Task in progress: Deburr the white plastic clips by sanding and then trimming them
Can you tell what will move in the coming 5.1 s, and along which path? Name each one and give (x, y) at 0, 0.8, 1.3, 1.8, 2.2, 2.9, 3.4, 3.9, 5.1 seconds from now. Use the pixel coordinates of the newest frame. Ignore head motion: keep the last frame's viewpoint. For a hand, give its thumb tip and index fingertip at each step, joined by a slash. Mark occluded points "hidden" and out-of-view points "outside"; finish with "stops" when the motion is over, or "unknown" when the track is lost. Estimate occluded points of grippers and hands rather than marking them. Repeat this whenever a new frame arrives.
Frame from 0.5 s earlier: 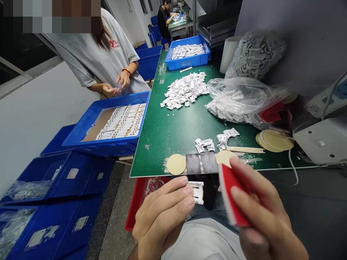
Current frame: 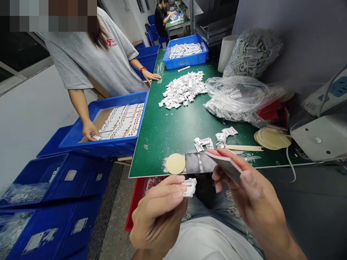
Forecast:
red and gray sanding pad: (225, 166) (221, 179) (214, 153) (224, 186) (235, 165) (214, 202) (216, 193) (259, 162) (248, 167)
white plastic clip: (189, 188) (194, 189) (188, 186) (193, 190) (181, 169) (194, 182) (194, 187) (212, 160) hidden
left hand: (186, 193)/(177, 197) (190, 192)/(188, 198) (187, 188)/(179, 192) (187, 190)/(188, 185) (179, 172)/(178, 158) (191, 179)/(196, 178) (194, 184)/(178, 169) (218, 154)/(221, 156) (203, 154)/(202, 155)
right hand: (239, 172)/(221, 151) (229, 183)/(216, 168) (210, 154)/(208, 147) (235, 194)/(206, 171) (248, 160)/(223, 148) (206, 202)/(193, 205) (216, 197)/(205, 175) (260, 169)/(249, 152) (261, 174)/(245, 154)

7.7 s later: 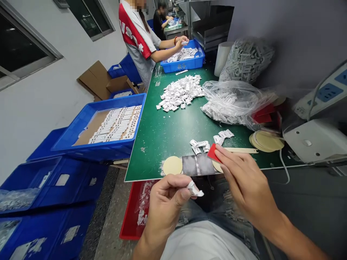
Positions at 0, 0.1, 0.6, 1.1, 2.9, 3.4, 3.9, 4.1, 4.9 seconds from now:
red and gray sanding pad: (215, 154) (219, 180) (233, 172) (211, 187) (230, 187) (231, 182) (229, 201) (228, 213) (220, 178)
white plastic clip: (195, 189) (196, 190) (196, 189) (199, 196) hidden (197, 198) (193, 185) (198, 197) (199, 200)
left hand: (190, 189)/(188, 184) (191, 190)/(188, 185) (190, 194)/(189, 195) (198, 202)/(194, 194) unknown
right hand: (226, 180)/(213, 161) (226, 182)/(213, 163) (252, 166)/(222, 164) (228, 195)/(213, 170) (230, 177)/(228, 168) (248, 198)/(227, 172) unknown

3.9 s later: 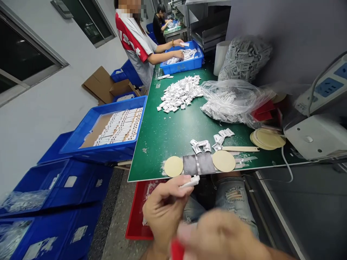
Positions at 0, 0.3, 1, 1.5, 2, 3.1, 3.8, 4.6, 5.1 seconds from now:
red and gray sanding pad: (222, 196) (221, 206) (215, 174) (218, 173) (203, 168) (230, 158) (266, 174) (246, 177) (225, 172)
white plastic clip: (190, 182) (195, 193) (195, 196) (193, 196) (185, 201) (216, 196) hidden hidden hidden
white plastic clip: (229, 132) (229, 132) (229, 132) (229, 132) (229, 132) (229, 132) (232, 131) (202, 139) (190, 167)
left hand: (189, 190)/(181, 195) (189, 190)/(189, 185) (191, 195)/(186, 193) (195, 197)/(184, 187) (189, 199)/(187, 199) (212, 196)/(200, 194) (235, 132)/(230, 125) (196, 139)/(191, 134) (187, 165)/(188, 159)

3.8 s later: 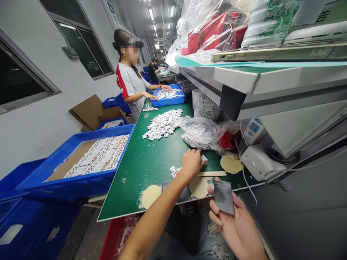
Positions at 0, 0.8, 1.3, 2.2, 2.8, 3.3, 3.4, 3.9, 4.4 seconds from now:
red and gray sanding pad: (223, 197) (209, 201) (186, 197) (194, 185) (173, 207) (181, 185) (177, 206) (180, 190) (178, 193)
white plastic clip: (204, 159) (174, 168) (161, 195) (155, 220) (160, 204) (159, 203) (156, 210) (155, 211) (154, 213)
left hand: (206, 160)/(203, 154) (169, 168)/(166, 163) (158, 193)/(161, 187) (154, 214)/(159, 208) (164, 211)/(137, 188) (162, 215)/(131, 197) (160, 215)/(127, 200) (158, 215)/(124, 198) (158, 212)/(136, 195)
right hand: (234, 192)/(218, 186) (212, 196)/(205, 193) (190, 204)/(184, 197) (191, 184)/(190, 177) (174, 214)/(171, 212) (166, 206)/(165, 194) (167, 203)/(168, 191) (169, 199)/(166, 187) (163, 213)/(158, 207)

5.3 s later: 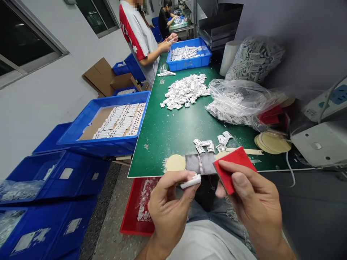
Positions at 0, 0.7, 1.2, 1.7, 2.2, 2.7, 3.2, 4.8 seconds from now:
red and gray sanding pad: (234, 169) (220, 163) (210, 179) (216, 155) (225, 158) (237, 178) (229, 189) hidden
white plastic clip: (191, 181) (200, 192) (196, 196) (198, 188) (191, 186) hidden hidden (217, 174)
left hand: (196, 183)/(185, 172) (203, 195)/(193, 186) (203, 197)/(192, 189) (197, 194)/(191, 195) (193, 192)/(184, 179) unknown
right hand: (235, 170)/(224, 160) (215, 169)/(206, 156) (206, 170)/(200, 160) (216, 173)/(205, 163) (229, 159)/(219, 151) (238, 182)/(223, 167) (226, 169)/(210, 161) unknown

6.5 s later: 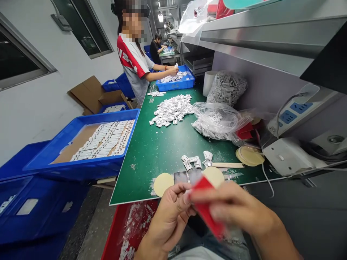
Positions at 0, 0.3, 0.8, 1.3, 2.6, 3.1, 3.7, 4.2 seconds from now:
red and gray sanding pad: (207, 207) (201, 180) (204, 166) (202, 178) (192, 224) (197, 176) (203, 209) (209, 196)
white plastic clip: (188, 193) (190, 192) (188, 194) (182, 218) (174, 196) (159, 201) (177, 210) (185, 211)
left hand: (191, 191)/(190, 185) (189, 194)/(188, 187) (185, 203)/(185, 203) (177, 227)/(165, 230) (174, 199)/(130, 193) (159, 199)/(151, 190) (175, 200)/(178, 194) (182, 208)/(182, 201)
right hand: (212, 196)/(196, 187) (204, 182)/(194, 167) (204, 188)/(195, 174) (197, 180)/(188, 168) (185, 189)/(177, 174) (195, 174)/(188, 165) (193, 197)/(186, 184) (200, 207)/(194, 192)

